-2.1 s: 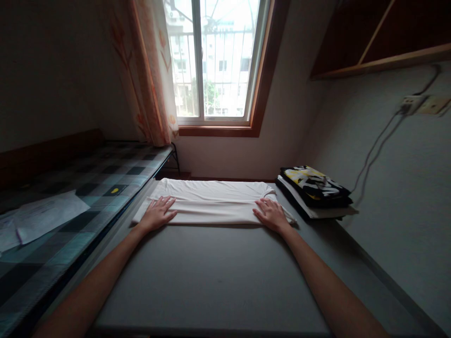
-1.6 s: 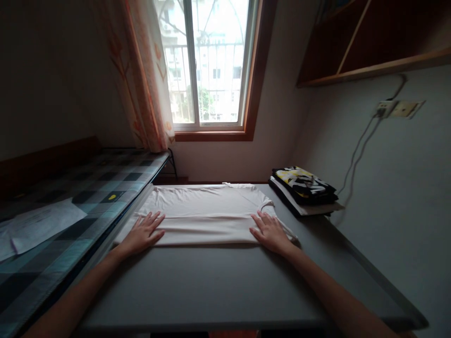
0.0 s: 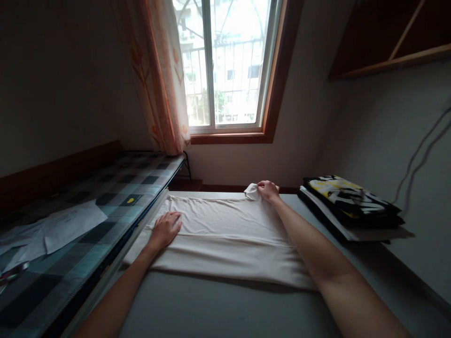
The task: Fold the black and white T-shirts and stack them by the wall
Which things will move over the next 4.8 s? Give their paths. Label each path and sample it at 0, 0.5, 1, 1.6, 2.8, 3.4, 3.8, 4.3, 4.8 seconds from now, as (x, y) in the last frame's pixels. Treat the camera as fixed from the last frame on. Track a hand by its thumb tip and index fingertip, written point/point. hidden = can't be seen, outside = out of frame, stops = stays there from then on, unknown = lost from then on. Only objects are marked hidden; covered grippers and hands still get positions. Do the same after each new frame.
white T-shirt: (225, 237) (226, 240) (224, 240) (231, 246) (228, 239) (230, 242) (234, 237) (229, 235) (232, 234)
left hand: (180, 222)/(181, 216) (179, 222)/(181, 216) (179, 222)/(181, 216) (191, 220)/(193, 216) (248, 204)/(249, 200) (241, 200)/(241, 201) (181, 201)/(185, 199) (170, 192)/(170, 193) (164, 201)/(168, 199)
right hand: (258, 186)/(256, 186) (263, 210)/(263, 210) (261, 201)/(261, 198) (264, 220)/(265, 223) (279, 217)/(280, 207) (279, 215)/(281, 210) (279, 207)/(276, 205) (285, 201)/(284, 200) (299, 212)/(295, 209)

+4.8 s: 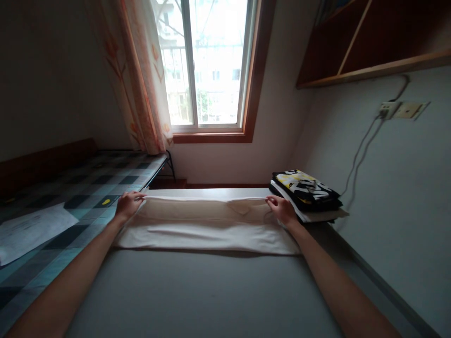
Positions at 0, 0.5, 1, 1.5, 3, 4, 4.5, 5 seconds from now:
left hand: (143, 199)/(147, 197) (136, 215)/(142, 211) (134, 220)/(138, 217) (166, 212)/(172, 207) (204, 209)/(202, 210) (210, 212)/(208, 212) (175, 218)/(175, 218) (145, 223)/(150, 220)
right hand: (268, 202)/(265, 200) (273, 212)/(269, 209) (276, 220)/(272, 219) (275, 218)/(272, 216) (271, 220)/(272, 221) (271, 219)/(268, 217) (271, 219)/(269, 217) (262, 223)/(261, 219)

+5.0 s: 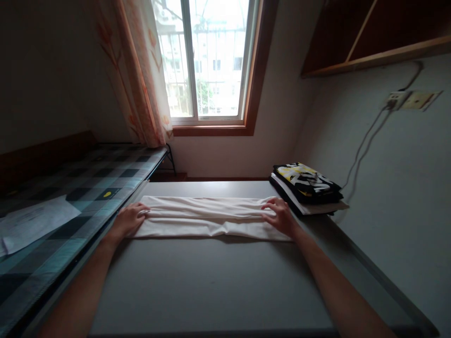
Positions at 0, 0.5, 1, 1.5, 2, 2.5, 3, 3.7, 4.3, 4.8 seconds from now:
left hand: (145, 215)/(151, 212) (142, 210)/(142, 209) (165, 213)/(165, 208) (169, 223)/(168, 205) (158, 210)/(161, 204) (160, 211)/(160, 203) (161, 211)/(159, 203) (139, 211)/(134, 210) (138, 212)/(131, 217) (140, 211)/(132, 211)
right hand: (262, 214)/(261, 211) (243, 213)/(244, 218) (276, 214)/(275, 205) (277, 223)/(285, 225) (276, 203)/(274, 199) (250, 210)/(252, 200) (253, 211)/(253, 202) (260, 207)/(258, 201) stops

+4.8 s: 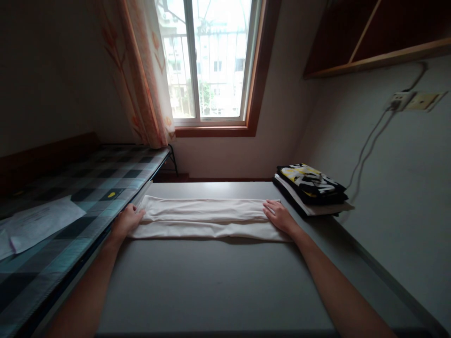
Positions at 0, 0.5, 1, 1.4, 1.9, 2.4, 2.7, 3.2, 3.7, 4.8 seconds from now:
white T-shirt: (209, 219) (213, 218) (224, 218) (223, 218) (223, 219) (228, 219) stops
left hand: (145, 211)/(137, 212) (150, 204)/(145, 199) (183, 211)/(180, 209) (187, 212)/(182, 206) (185, 207)/(185, 202) (198, 212)/(198, 209) (198, 213)/(198, 211) (201, 214)/(202, 213) (201, 217)/(195, 219) (206, 212)/(196, 217)

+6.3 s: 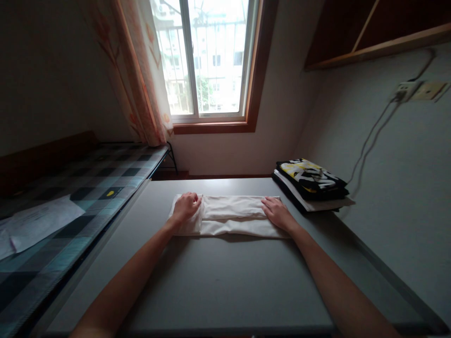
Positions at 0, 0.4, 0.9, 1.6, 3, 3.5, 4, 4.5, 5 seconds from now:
white T-shirt: (228, 216) (229, 216) (228, 216) (229, 216) (215, 210) (223, 213) stops
left hand: (201, 199)/(198, 203) (201, 203)/(197, 196) (199, 209)/(194, 211) (204, 205)/(203, 198) (203, 208)/(204, 198) (208, 206)/(204, 203) (204, 207)/(199, 212) (207, 208)/(207, 199) (207, 208)/(207, 199)
right hand: (263, 206)/(260, 202) (263, 206)/(260, 201) (263, 206)/(260, 201) (263, 206)/(260, 202) (264, 207)/(260, 205) (264, 207)/(261, 208) (264, 208)/(261, 209) (246, 214)/(244, 203) (267, 204)/(277, 206)

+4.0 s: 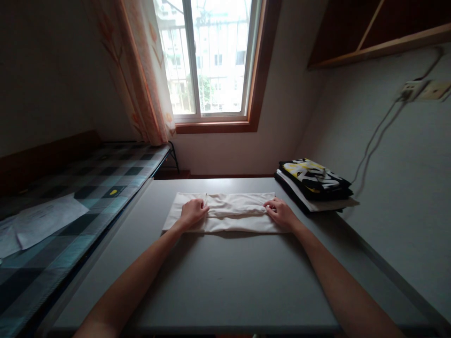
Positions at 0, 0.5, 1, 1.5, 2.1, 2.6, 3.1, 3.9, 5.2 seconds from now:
white T-shirt: (226, 212) (227, 212) (228, 212) (227, 213) (232, 213) (225, 212) (216, 212) stops
left hand: (207, 206)/(202, 211) (210, 207)/(210, 198) (210, 207)/(210, 198) (210, 207)/(210, 198) (218, 213)/(220, 205) (217, 208)/(220, 205) (225, 222)/(227, 212) (221, 224)/(224, 225) (225, 230)/(226, 206)
right hand: (267, 208)/(263, 208) (248, 214)/(246, 203) (270, 203)/(279, 206) (266, 207)/(275, 208) (279, 208)/(273, 205) unknown

